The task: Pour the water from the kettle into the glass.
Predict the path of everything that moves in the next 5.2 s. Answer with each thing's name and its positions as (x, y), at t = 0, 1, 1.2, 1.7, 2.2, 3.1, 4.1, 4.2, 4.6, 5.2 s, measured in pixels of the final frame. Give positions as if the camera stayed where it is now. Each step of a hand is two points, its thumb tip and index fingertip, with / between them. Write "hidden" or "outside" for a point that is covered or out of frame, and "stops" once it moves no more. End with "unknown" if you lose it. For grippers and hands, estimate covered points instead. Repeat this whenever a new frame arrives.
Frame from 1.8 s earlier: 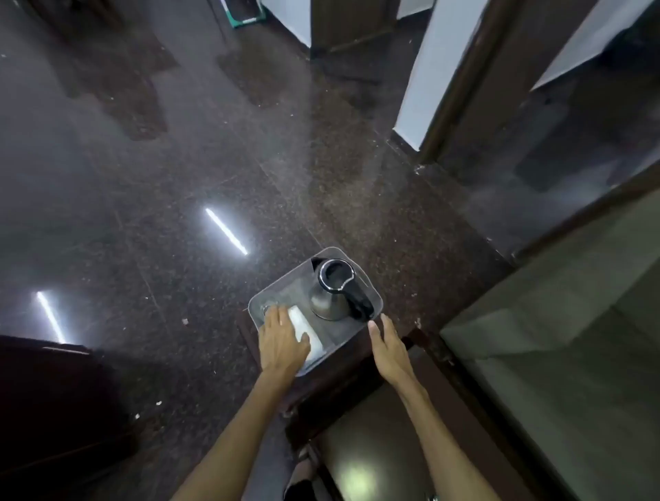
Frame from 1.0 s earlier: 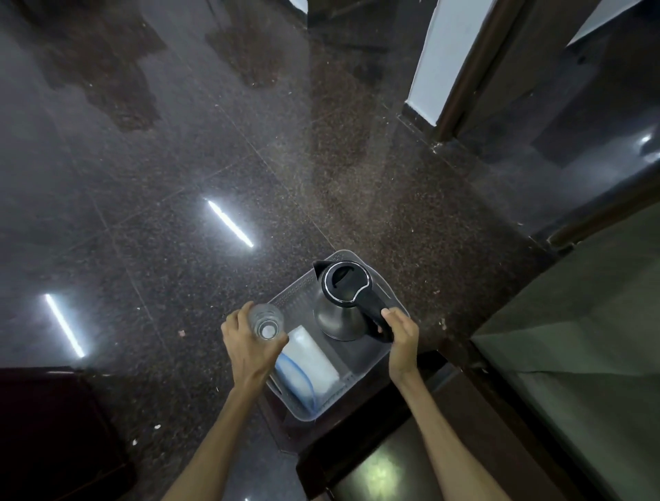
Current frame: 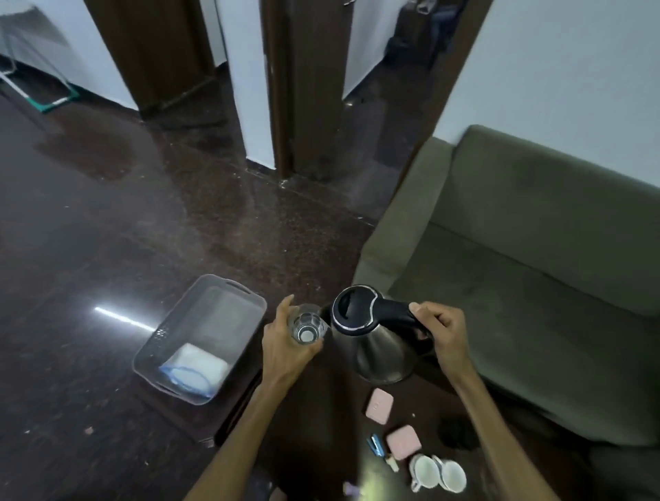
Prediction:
steel electric kettle: (373, 333) (526, 452) (523, 450) (519, 443) (520, 452) (507, 460) (501, 449) (502, 450) (509, 445) (509, 434)
clear drinking glass: (306, 325) (440, 419) (442, 421) (443, 415) (449, 422) (444, 427) (438, 414) (439, 414) (443, 410) (435, 413)
left hand: (326, 340)/(294, 298) (454, 441)/(436, 401) (458, 439)/(438, 399) (457, 435)/(440, 399) (459, 440)/(449, 407) (457, 443)/(448, 415) (449, 432)/(438, 403) (453, 433)/(440, 402) (457, 427)/(444, 400) (449, 434)/(438, 407)
right hand: (410, 303)/(423, 335) (521, 405)/(539, 430) (522, 406)/(540, 430) (517, 405)/(539, 427) (520, 415)/(541, 438) (510, 428)/(531, 451) (516, 425)/(523, 442) (524, 428)/(527, 447) (565, 443)/(573, 472) (567, 446)/(573, 469)

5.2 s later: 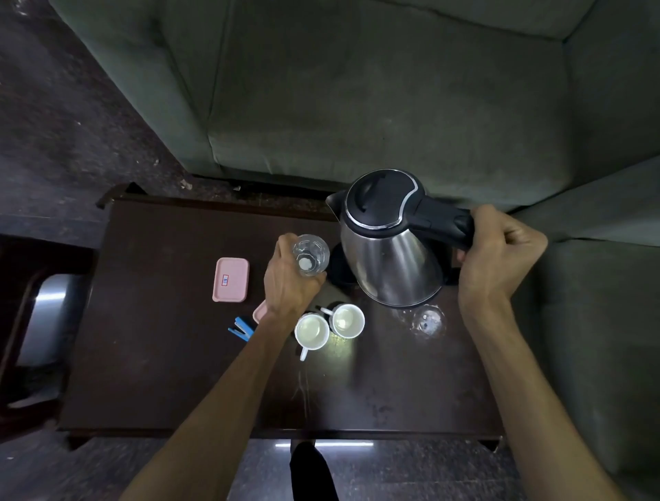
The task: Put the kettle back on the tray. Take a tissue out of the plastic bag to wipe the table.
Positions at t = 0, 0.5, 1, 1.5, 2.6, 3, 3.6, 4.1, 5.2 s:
steel electric kettle: (392, 240) (309, 221) (82, 215) outside outside stops
blue zip plastic bag of tissues: outside outside outside outside outside (31, 286) (210, 331) (213, 332) (205, 339)
left hand: (325, 274)/(299, 245) (217, 230)/(232, 219) outside outside outside outside (240, 349)/(242, 337) stops
right hand: (474, 215)/(485, 249) (349, 178)/(359, 214) outside outside outside (62, 314)/(62, 300) (255, 337)/(251, 347) (244, 340)/(255, 344) (261, 341)/(257, 344)

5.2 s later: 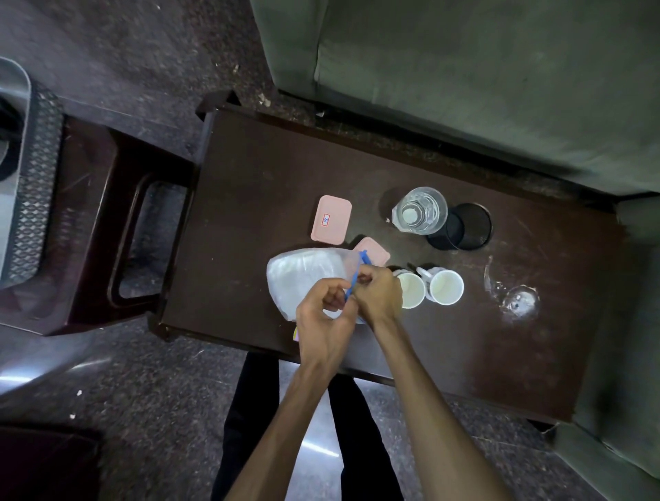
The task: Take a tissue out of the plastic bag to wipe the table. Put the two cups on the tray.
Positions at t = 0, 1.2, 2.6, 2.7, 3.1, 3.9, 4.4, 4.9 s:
blue zip plastic bag of tissues: (306, 277) (321, 284) (334, 285) (334, 285) (334, 285) (323, 279) (291, 283) (283, 278)
white tissue: hidden (383, 275) (468, 218) (462, 225) (464, 227) (472, 231) stops
left hand: (351, 298)/(352, 289) (305, 297)/(281, 279) (456, 248)/(457, 234) (450, 252)/(453, 238) (429, 262)/(437, 250) (357, 300)/(333, 284) (291, 298)/(270, 277) (417, 323)/(408, 309)
right hand: (360, 291)/(362, 294) (402, 283)/(390, 285) (474, 224)/(490, 210) (476, 220)/(500, 206) (489, 226)/(496, 218) (367, 282)/(370, 276) (420, 288)/(414, 281) (439, 303)/(434, 298)

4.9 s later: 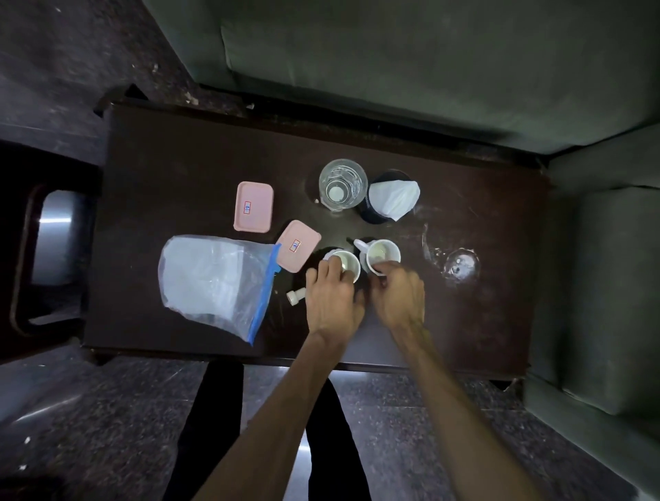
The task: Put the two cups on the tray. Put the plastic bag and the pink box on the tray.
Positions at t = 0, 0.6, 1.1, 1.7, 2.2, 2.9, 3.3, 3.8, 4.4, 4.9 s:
blue zip plastic bag of tissues: (218, 283) (218, 283) (218, 283) (218, 283) (218, 283) (226, 273) (223, 269) (107, 230) outside outside
white cup: (343, 265) (263, 231) outside outside outside outside stops
white cup: (382, 256) (336, 218) outside outside outside stops
left hand: (357, 300)/(346, 288) (281, 260)/(286, 259) outside outside outside (206, 269)/(214, 232) (190, 257)/(190, 262) (40, 239)/(52, 219) outside outside
right hand: (374, 276)/(370, 272) (334, 252)/(327, 237) outside outside outside (213, 303)/(218, 318) (215, 321)/(222, 326) (129, 239)/(128, 215) outside outside

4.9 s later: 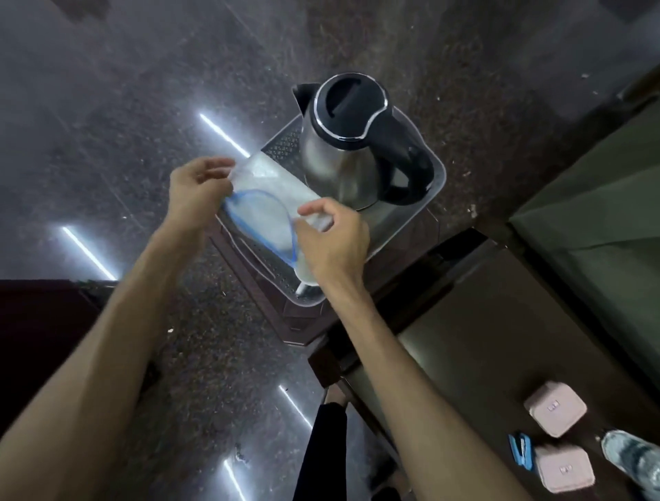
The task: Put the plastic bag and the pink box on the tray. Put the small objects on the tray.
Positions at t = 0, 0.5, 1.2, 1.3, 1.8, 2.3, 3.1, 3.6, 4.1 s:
small pink box: (557, 409) (557, 409) (557, 409) (557, 409) (557, 409) (563, 409) (419, 256) (257, 196) (271, 202)
small pink box: (564, 468) (564, 468) (564, 468) (564, 468) (564, 468) (555, 460) (450, 292) (282, 223) (298, 230)
left hand: (232, 189)/(236, 163) (256, 222)/(261, 218) (339, 240)/(331, 237) (379, 256)/(377, 248) (566, 424)/(571, 404) (569, 442)/(555, 389) (429, 290)/(408, 245) (268, 223)/(250, 190) (291, 223)/(278, 210)
right hand: (298, 223)/(302, 214) (290, 258)/(283, 251) (355, 237)/(353, 231) (393, 251)/(391, 243) (589, 429)/(582, 406) (553, 498)/(590, 452) (440, 324)/(478, 271) (269, 244)/(304, 207) (308, 249)/(336, 220)

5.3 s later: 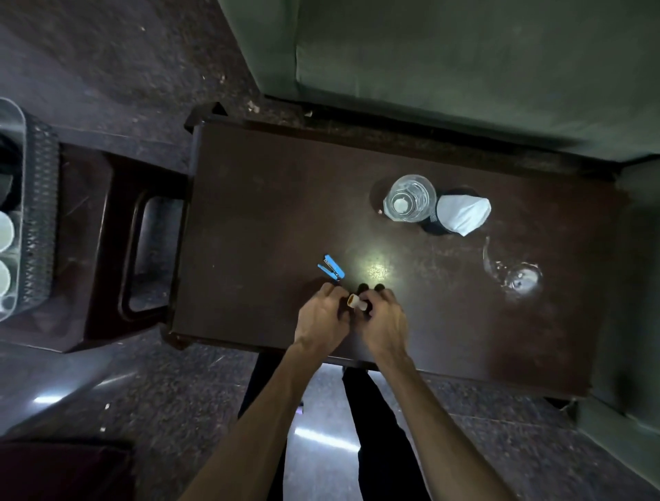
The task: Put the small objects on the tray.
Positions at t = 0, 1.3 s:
small cream bottle: (357, 303) outside
left hand: (345, 311)/(346, 298) outside
right hand: (355, 307)/(359, 299) outside

